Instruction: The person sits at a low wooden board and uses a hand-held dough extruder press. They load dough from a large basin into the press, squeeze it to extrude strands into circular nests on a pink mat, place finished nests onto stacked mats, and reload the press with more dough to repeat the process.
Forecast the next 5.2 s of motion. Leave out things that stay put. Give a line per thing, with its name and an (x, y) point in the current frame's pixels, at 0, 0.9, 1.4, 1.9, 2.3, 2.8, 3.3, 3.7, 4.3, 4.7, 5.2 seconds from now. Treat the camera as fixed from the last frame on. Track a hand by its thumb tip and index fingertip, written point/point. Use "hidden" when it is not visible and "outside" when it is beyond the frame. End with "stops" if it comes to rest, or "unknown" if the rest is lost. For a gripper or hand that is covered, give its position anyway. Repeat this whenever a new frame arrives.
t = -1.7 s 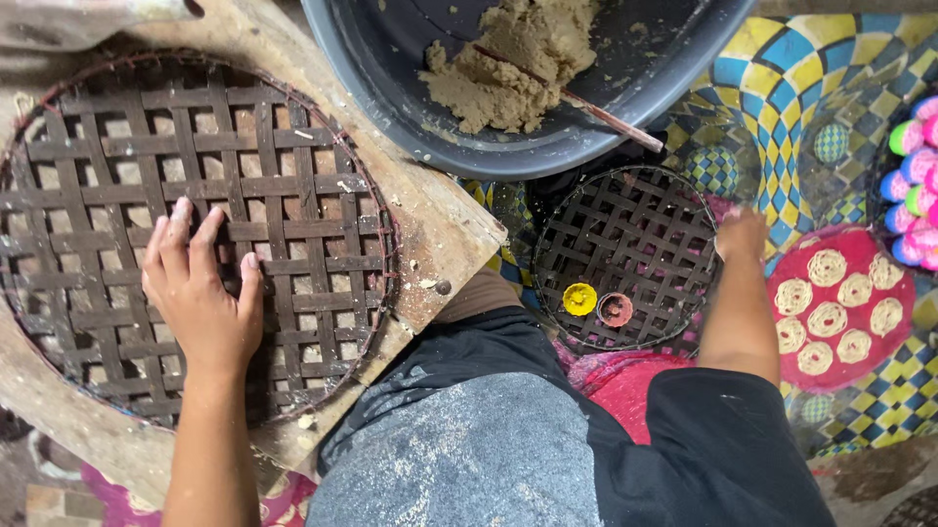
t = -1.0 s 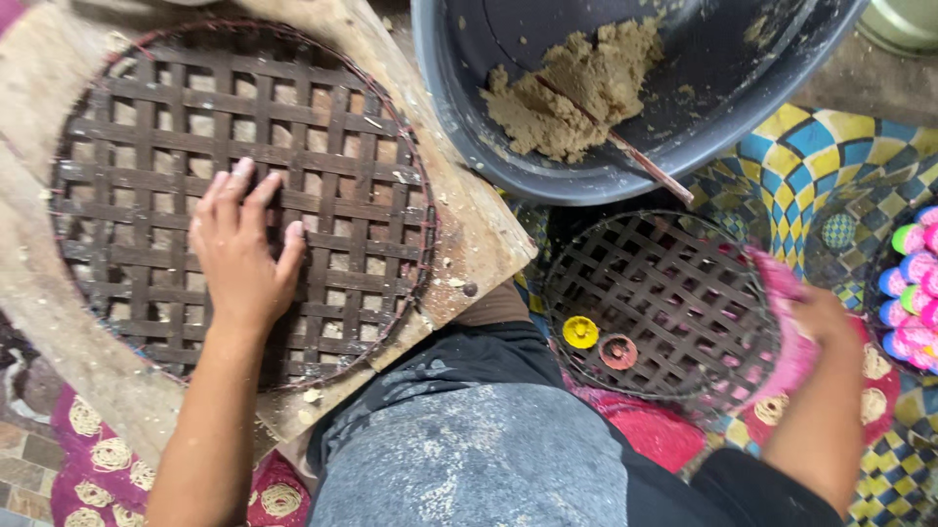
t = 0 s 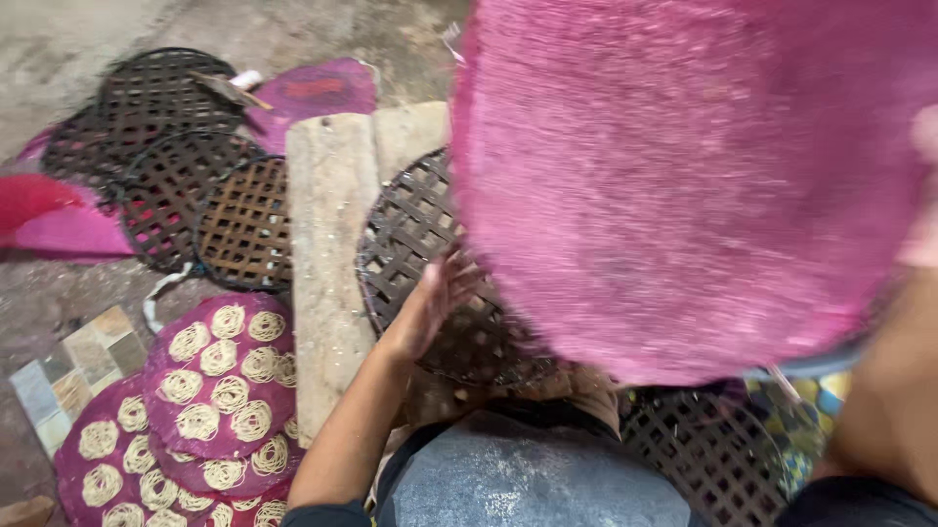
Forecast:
stack of round pink mats: (689, 176) (501, 210) (487, 224) (623, 158) stops
round pink woven mat: hidden (401, 221) (295, 218) (343, 160) (485, 235) (493, 217) stops
dough press barrel with wooden handles: (558, 109) (558, 109) (558, 109) (558, 109) (558, 109) (579, 94) (472, 280) (502, 389) (469, 283) (440, 258) (402, 282)
white press plunger with wooden handle: (533, 130) (533, 130) (533, 130) (533, 130) (533, 130) (554, 91) (504, 268) (562, 403) (571, 249) (476, 191) (422, 210)
left hand: (425, 265)/(458, 238) (306, 257)/(300, 259) (239, 240)/(215, 220) (281, 145)/(247, 102) (401, 256)/(382, 239) (384, 260)/(350, 232) (487, 294)/(486, 250) (521, 376)/(545, 351) (472, 296)/(496, 287) (474, 276)/(474, 263) (438, 282)/(429, 267)
right hand: (832, 141)/(849, 102) (592, 235)/(593, 220) (584, 256)/(599, 221) (578, 219)/(627, 167) (599, 136)/(621, 101) (572, 128)/(605, 106) (568, 268)/(563, 256) (607, 381)/(612, 355) (613, 230)/(615, 212) (559, 239)/(543, 198) (551, 242)/(547, 225)

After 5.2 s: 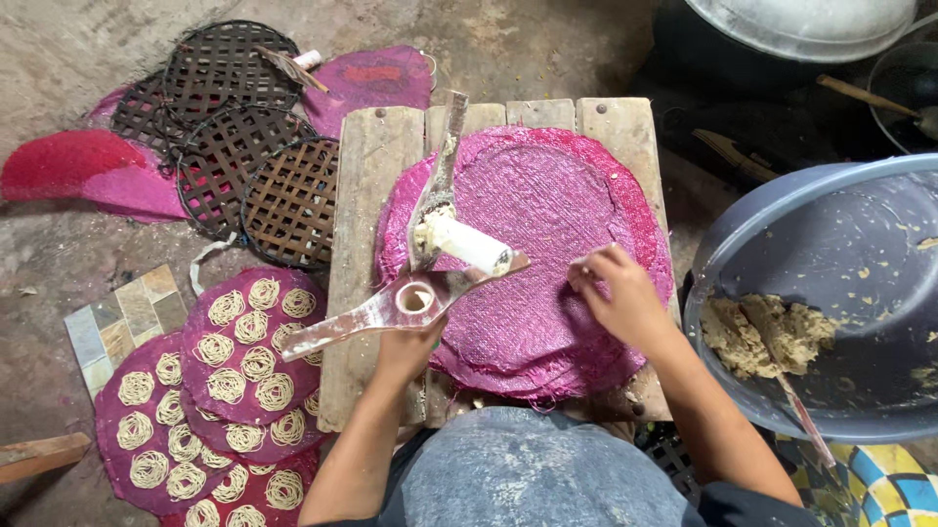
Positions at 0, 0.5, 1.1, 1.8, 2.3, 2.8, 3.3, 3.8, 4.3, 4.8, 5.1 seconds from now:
dough press barrel with wooden handles: (415, 300) (528, 287) (584, 278) (802, 287) (714, 231) (541, 269) (473, 253) (454, 225) (427, 194) (498, 249) (408, 215)
white press plunger with wooden handle: (444, 227) (565, 224) (648, 230) (890, 246) (800, 192) (601, 226) (518, 185) (485, 148) (427, 113) (554, 184) (444, 151)
long dough spatula: (784, 384) (784, 384) (802, 382) (767, 380) (835, 382) (621, 284) (551, 247) (442, 183) (501, 227) (540, 249) (828, 261)
lump of beige dough: hidden hidden hidden hidden (787, 330) (553, 269) (477, 248) (460, 218) (433, 192) (509, 245) (408, 214)
left hand: (449, 312)/(441, 296) (536, 277)/(515, 228) (607, 305)/(599, 299) (801, 311)/(802, 274) (735, 263)/(733, 227) (561, 283)/(558, 227) (493, 252)/(488, 228) (470, 229)/(460, 206) (438, 203)/(406, 159) (492, 235)/(489, 177) (440, 233)/(423, 203)
right hand: (573, 286)/(571, 267) (594, 321)/(565, 283) (818, 403)/(832, 386) (774, 397)/(767, 385) (868, 433)/(847, 403) (610, 296)/(606, 275) (595, 261)/(563, 228) (523, 225)/(483, 193) (532, 259)/(515, 231) (589, 267)/(549, 239) (820, 301)/(813, 230)

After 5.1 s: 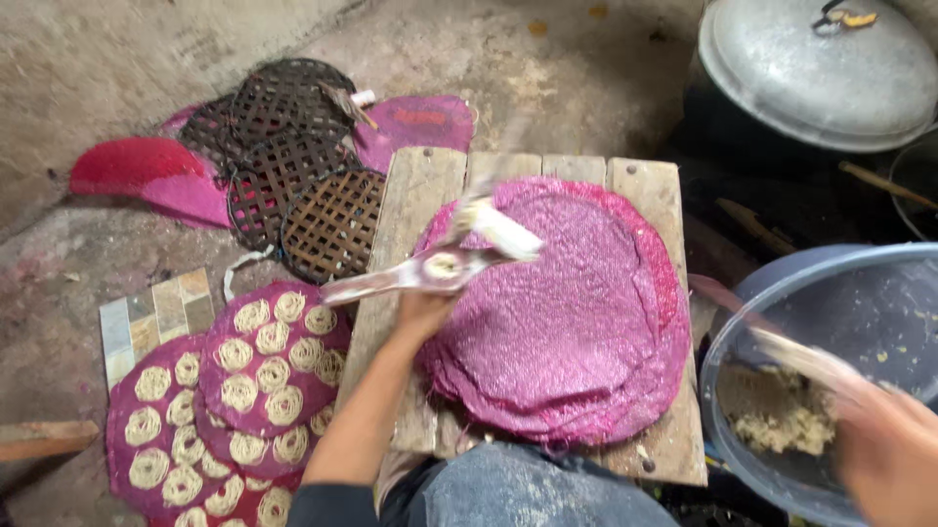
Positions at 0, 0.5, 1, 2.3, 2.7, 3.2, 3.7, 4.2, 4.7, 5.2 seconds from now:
dough press barrel with wooden handles: (443, 268) (591, 378) (498, 384) (448, 298) (463, 279) (481, 272) (495, 264) (475, 280) (472, 232) (478, 219)
white press plunger with wooden handle: (481, 217) (669, 345) (575, 409) (482, 270) (494, 253) (510, 246) (523, 241) (507, 246) (495, 206) (496, 197)
long dough spatula: (799, 359) hidden hidden (767, 452) stops
left hand: (469, 286)/(457, 258) (577, 402)/(601, 393) (538, 413)/(539, 393) (350, 220)/(360, 203) (362, 200)/(376, 191) (375, 195)/(398, 184) (439, 260)/(452, 254) (338, 181)/(412, 159) (356, 158)/(389, 160) (365, 149)/(396, 154)
right hand: (795, 391)/(790, 330) (779, 391)/(812, 303) (575, 428)/(584, 385) (539, 287)/(534, 299) (540, 275)/(556, 313) (557, 264)/(575, 291) (562, 261)/(567, 259) (557, 249)/(545, 310) (526, 215)/(546, 259) (527, 204)/(550, 245)

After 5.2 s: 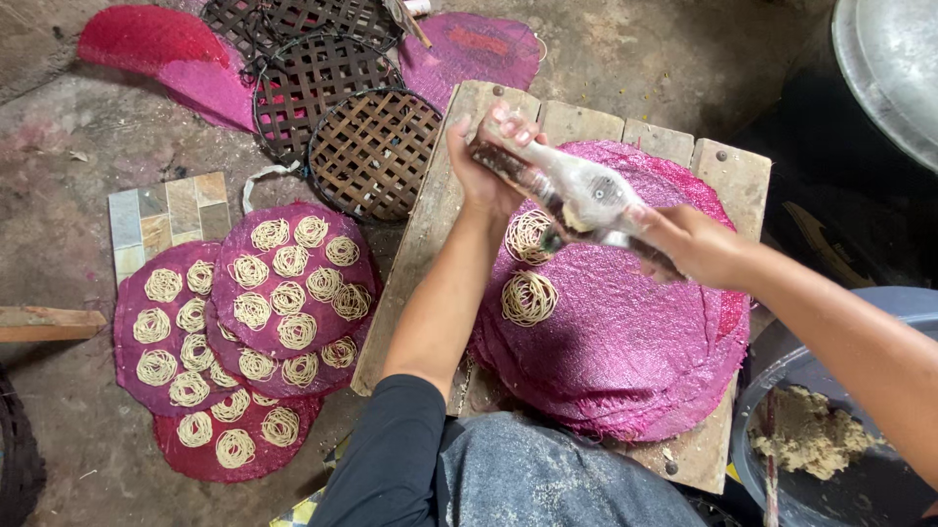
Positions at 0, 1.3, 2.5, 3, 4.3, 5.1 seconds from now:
dough press barrel with wooden handles: (569, 212) (620, 205) (638, 176) (656, 156) (680, 188) (733, 169)
white press plunger with wooden handle: (594, 193) (652, 187) (660, 161) (685, 148) (705, 174) (755, 154)
left hand: (460, 111)/(494, 123) (529, 89)/(567, 105) (549, 91)/(598, 104) (594, 155)/(594, 138) (614, 79)/(629, 103) (654, 147)/(663, 153)
right hand: (628, 208)/(633, 250) (694, 202)/(669, 247) (705, 180)/(695, 192) (720, 178)/(712, 172) (747, 194)/(739, 203) (789, 184)/(774, 210)

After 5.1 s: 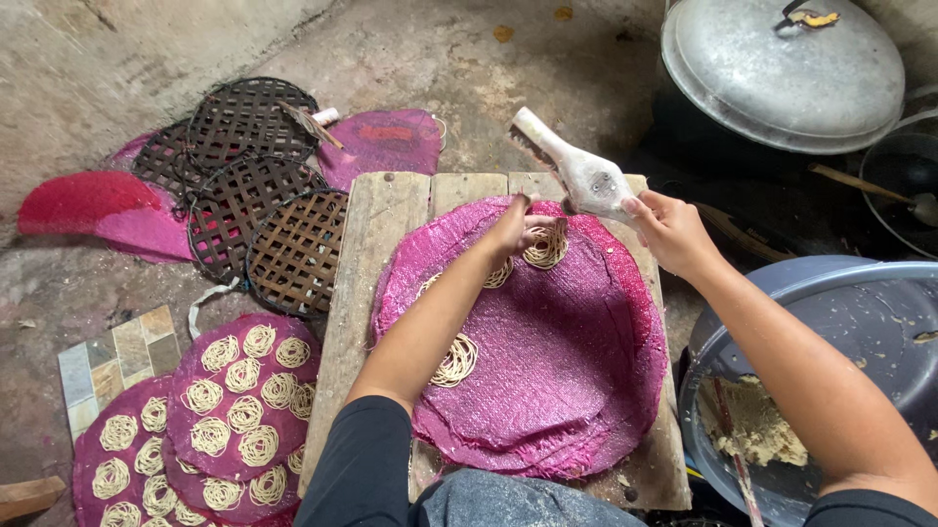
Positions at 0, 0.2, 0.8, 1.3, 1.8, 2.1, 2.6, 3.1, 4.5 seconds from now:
dough press barrel with wooden handles: (582, 198) (584, 195) (478, 487) (495, 390) (665, 381) (743, 369) (763, 373) (741, 350) (474, 357)
white press plunger with wooden handle: (594, 181) (604, 183) outside outside (762, 355) (851, 355) (860, 355) (846, 334) (535, 302)
long dough spatula: (737, 457) (737, 457) (737, 457) (737, 457) outside (814, 478) (797, 472) (746, 451) (563, 354)
lump of beige dough: hidden hidden hidden hidden hidden hidden hidden (734, 421) (479, 363)
left hand: (524, 192)/(540, 194) (519, 220)/(521, 183) outside/(529, 522) (496, 453)/(522, 443) (691, 431)/(691, 413) (762, 414)/(760, 393) (784, 413)/(782, 381) (765, 392)/(758, 362) (504, 373)/(501, 323)
right hand: (625, 201)/(630, 223) (631, 208)/(628, 224) outside/(592, 514) outside (764, 497)/(792, 503) (831, 502)/(826, 497) (799, 499)/(795, 508) (765, 476)/(760, 465) (540, 386)/(525, 353)

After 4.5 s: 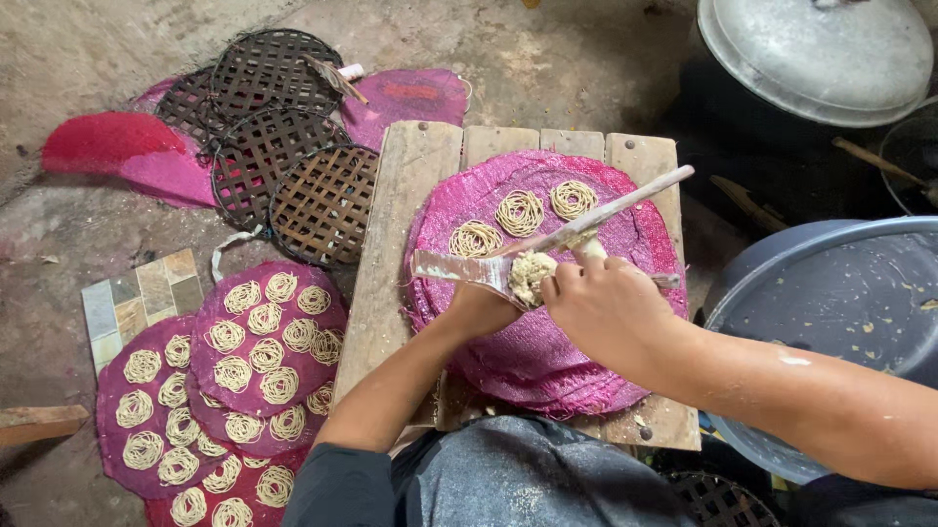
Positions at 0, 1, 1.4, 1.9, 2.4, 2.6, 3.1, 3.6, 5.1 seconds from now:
dough press barrel with wooden handles: (520, 278) (515, 273) (490, 270) (477, 265) (461, 258) (465, 257) (450, 251) (483, 271) (437, 255)
white press plunger with wooden handle: (579, 231) (571, 224) (548, 218) (529, 200) (504, 191) (512, 192) (485, 180) (529, 214) (474, 181)
long dough spatula: (601, 278) (587, 264) (569, 267) (572, 249) (585, 222) (554, 246) (548, 246) (575, 262) hidden
lump of beige dough: (531, 275) (522, 270) (496, 265) (486, 262) (469, 255) (477, 256) (460, 248) (490, 270) (437, 255)
left hand: (545, 294)/(547, 248) (529, 289)/(531, 249) (505, 278)/(500, 232) (502, 262)/(482, 207) (491, 250)/(468, 204) (499, 259)/(481, 205) (475, 260)/(469, 237) (497, 274)/(489, 230) (469, 274)/(459, 251)
right hand: (586, 295)/(572, 268) (585, 290)/(564, 258) (605, 285)/(586, 252) (633, 274)/(610, 242) (625, 252)/(604, 228) (603, 271)/(581, 243) (570, 254)/(551, 228) (564, 280)/(555, 256) (733, 375)/(752, 352)

